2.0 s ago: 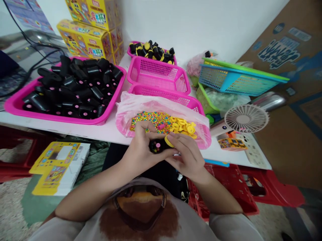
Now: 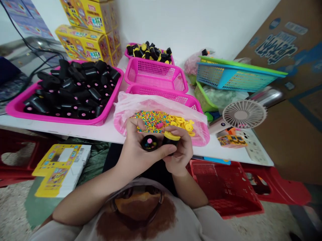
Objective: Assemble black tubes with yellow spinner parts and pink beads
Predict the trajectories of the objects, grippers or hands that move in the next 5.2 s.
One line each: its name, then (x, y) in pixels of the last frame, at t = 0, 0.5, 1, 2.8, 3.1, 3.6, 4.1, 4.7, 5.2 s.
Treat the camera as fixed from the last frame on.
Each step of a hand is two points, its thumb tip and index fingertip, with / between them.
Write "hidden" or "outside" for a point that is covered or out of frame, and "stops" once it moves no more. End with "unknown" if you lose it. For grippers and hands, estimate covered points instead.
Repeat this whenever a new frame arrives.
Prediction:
black tube with pink center pin: (149, 143) (156, 144) (153, 142) (135, 122) (147, 119) (149, 132) (149, 128) (152, 141) (152, 142)
yellow spinner cap: hidden hidden hidden hidden hidden hidden (182, 119) (158, 139) (156, 140)
left hand: (172, 146)/(144, 132) (170, 151)/(148, 136) (175, 148)/(145, 133) (141, 124)/(138, 118) (148, 126)/(147, 115) (152, 136)/(147, 129) (153, 133)/(148, 123) (155, 152)/(156, 133) (159, 149)/(156, 136)
right hand: (164, 158)/(170, 135) (171, 149)/(170, 137) (169, 161)/(172, 130) (170, 33)/(170, 33) (178, 86)/(176, 84) (172, 131)/(168, 126) (184, 114)/(180, 115) (158, 137)/(159, 130) (158, 138)/(156, 136)

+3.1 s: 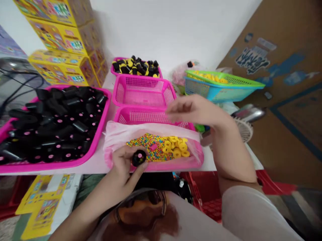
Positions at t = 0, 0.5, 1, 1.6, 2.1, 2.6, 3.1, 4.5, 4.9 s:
black tube with pink center pin: (139, 158) (142, 172) (142, 169) (147, 181) (147, 180) (145, 189) (147, 197) (151, 203) (159, 94)
yellow spinner cap: hidden hidden (175, 144) (152, 182) (150, 181) (146, 184) (145, 190) (151, 192) (158, 89)
left hand: (141, 164)/(138, 156) (146, 175)/(140, 171) (146, 171)/(140, 164) (151, 192)/(150, 171) (154, 189)/(151, 170) (141, 176)/(138, 165) (145, 181)/(142, 164) (141, 183)/(153, 163) (121, 170)/(110, 168)
right hand: (167, 120)/(165, 116) (167, 152)/(162, 146) (176, 140)/(172, 139) (152, 180)/(152, 170) (152, 177)/(150, 180) (142, 197)/(145, 184) (149, 194)/(139, 195) (154, 199)/(145, 198) (159, 102)/(154, 91)

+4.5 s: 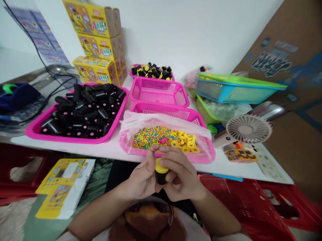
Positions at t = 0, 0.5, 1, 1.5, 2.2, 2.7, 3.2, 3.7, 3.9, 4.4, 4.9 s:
black tube with pink center pin: (161, 175) (172, 90) hidden hidden hidden hidden hidden hidden hidden hidden hidden
yellow spinner cap: (162, 166) (171, 85) hidden hidden hidden hidden hidden hidden hidden hidden hidden
black tube with pink center pin: hidden hidden hidden hidden hidden hidden (152, 149) (161, 146) (157, 143) (147, 135) (147, 135)
black tube with pink center pin: hidden hidden hidden hidden hidden hidden (136, 151) (148, 145) (144, 146) (139, 140) (137, 138)
left hand: (153, 154)/(164, 145) (134, 150)/(126, 142) unknown
right hand: (163, 176)/(157, 164) (171, 97)/(167, 87) (171, 71)/(175, 63) (157, 85)/(155, 85) (162, 159)/(157, 160) (169, 154)/(164, 156) (147, 152)/(141, 135) (159, 154)/(153, 130) (169, 148)/(156, 128) (165, 138)/(162, 140) (158, 144)/(150, 145)

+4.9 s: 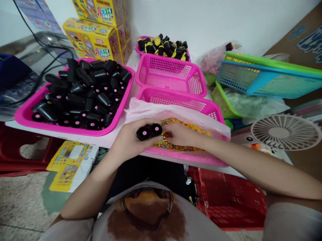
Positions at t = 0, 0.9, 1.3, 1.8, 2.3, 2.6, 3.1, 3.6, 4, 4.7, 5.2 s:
black tube with pink center pin: (156, 130) (158, 128) (158, 127) (155, 125) (154, 127) (155, 124) (156, 125) (156, 126) (157, 127) (157, 129) (187, 169)
black tube with pink center pin: (144, 133) (149, 131) (147, 131) (145, 129) (146, 128) (146, 128) (148, 129) (149, 129) (148, 129) (147, 132) (174, 172)
yellow spinner cap: hidden hidden hidden hidden hidden hidden hidden hidden hidden (197, 138) (190, 164)
small pink scoop: (168, 135) hidden hidden (166, 134) (153, 117) (158, 120) (165, 124) (172, 127) (153, 123) (172, 141) (172, 141)
left hand: (160, 137)/(160, 125) (162, 137)/(162, 124) (161, 135)/(160, 124) (160, 132)/(158, 122) (157, 131)/(158, 122) (159, 131)/(159, 122) (159, 132)/(159, 122) (158, 132)/(159, 122) (157, 131)/(158, 119) (163, 135)/(161, 124) (192, 179)/(183, 148)
right hand: (166, 138)/(157, 139) (179, 125)/(162, 125) (168, 139)/(161, 140) (165, 139)/(159, 134) (155, 122)/(141, 128) (172, 123)/(153, 125) (170, 133)/(159, 136) (171, 129)/(163, 128) (165, 120)/(145, 126) (188, 140)/(182, 135) (192, 159)/(181, 149)

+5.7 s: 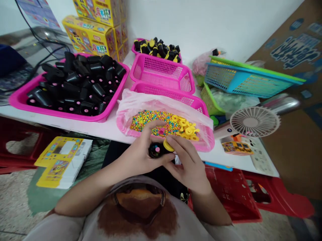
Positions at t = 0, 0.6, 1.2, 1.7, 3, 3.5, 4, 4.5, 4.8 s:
black tube with pink center pin: (167, 148) (165, 147) (166, 158) (161, 160) (149, 51) hidden hidden hidden hidden
black tube with pink center pin: (155, 150) (152, 146) (153, 158) (151, 163) (136, 124) (150, 132) (140, 124) (146, 133) (148, 131)
yellow spinner cap: (169, 145) (169, 144) (171, 156) (165, 158) (149, 56) hidden hidden hidden hidden
left hand: (172, 154)/(165, 125) (175, 153)/(164, 126) (172, 167)/(166, 128) (165, 169)/(173, 140) (139, 131)/(137, 123) (152, 136)/(150, 133) (146, 126)/(146, 124) (151, 135)/(149, 127) (153, 135)/(147, 124)
right hand: (164, 158)/(167, 137) (165, 159)/(172, 141) (178, 163)/(170, 155) (162, 160)/(154, 152) (142, 56)/(144, 54) (136, 43)/(139, 41) (169, 119)/(166, 120) (183, 125)/(181, 128) (184, 124)/(181, 126)

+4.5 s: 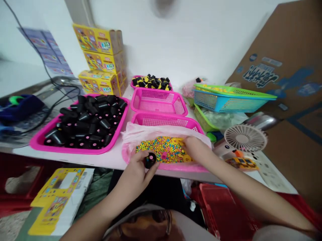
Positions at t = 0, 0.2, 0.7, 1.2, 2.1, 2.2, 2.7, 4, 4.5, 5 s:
black tube with pink center pin: (150, 160) (151, 160) (161, 165) (155, 174) (158, 176) (159, 174) (160, 172) (161, 105) hidden hidden
yellow spinner cap: hidden hidden (169, 163) (160, 172) (157, 167) (158, 165) (159, 163) (159, 100) hidden hidden
left hand: (154, 162)/(152, 154) (156, 163)/(150, 153) (167, 169)/(162, 155) (164, 179)/(157, 163) (159, 160)/(154, 158) (160, 157)/(157, 159) (159, 153)/(159, 163) (134, 161)/(138, 161) (131, 162)/(133, 154) (130, 162)/(134, 157)
right hand: (183, 145)/(182, 149) (184, 145)/(181, 147) (175, 169)/(173, 164) (169, 171)/(159, 178) (161, 177)/(156, 168) (163, 177)/(155, 167) (162, 174)/(161, 162) (159, 113)/(154, 99) (141, 78)/(143, 75) unknown

